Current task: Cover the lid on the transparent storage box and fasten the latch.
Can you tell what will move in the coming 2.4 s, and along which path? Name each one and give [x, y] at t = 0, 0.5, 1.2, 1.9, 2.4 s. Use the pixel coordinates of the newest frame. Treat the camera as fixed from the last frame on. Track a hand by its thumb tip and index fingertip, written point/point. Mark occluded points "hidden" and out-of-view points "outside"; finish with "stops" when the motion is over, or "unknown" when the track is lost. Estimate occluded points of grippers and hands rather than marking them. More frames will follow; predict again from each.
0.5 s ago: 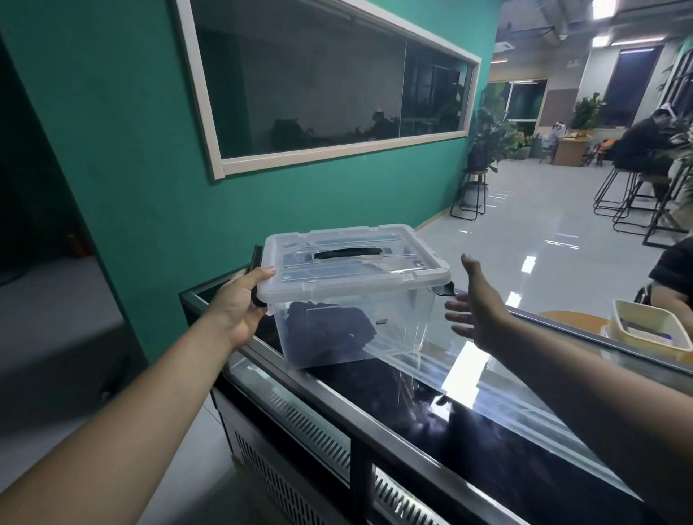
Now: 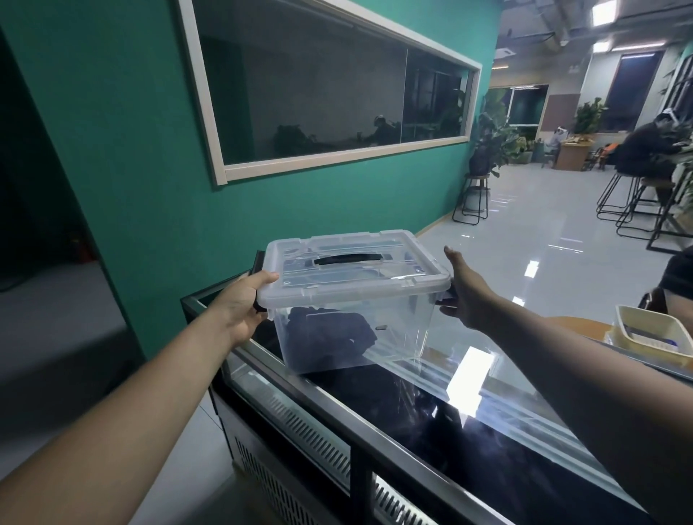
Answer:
left hand: [279, 277]/[280, 276] [278, 279]/[252, 259] [277, 281]/[252, 259] [272, 259]/[276, 259] [284, 255]/[266, 240]
right hand: [445, 247]/[430, 280] [416, 262]/[422, 267] [426, 261]/[429, 267] [420, 264]/[415, 263] [418, 249]/[425, 252]

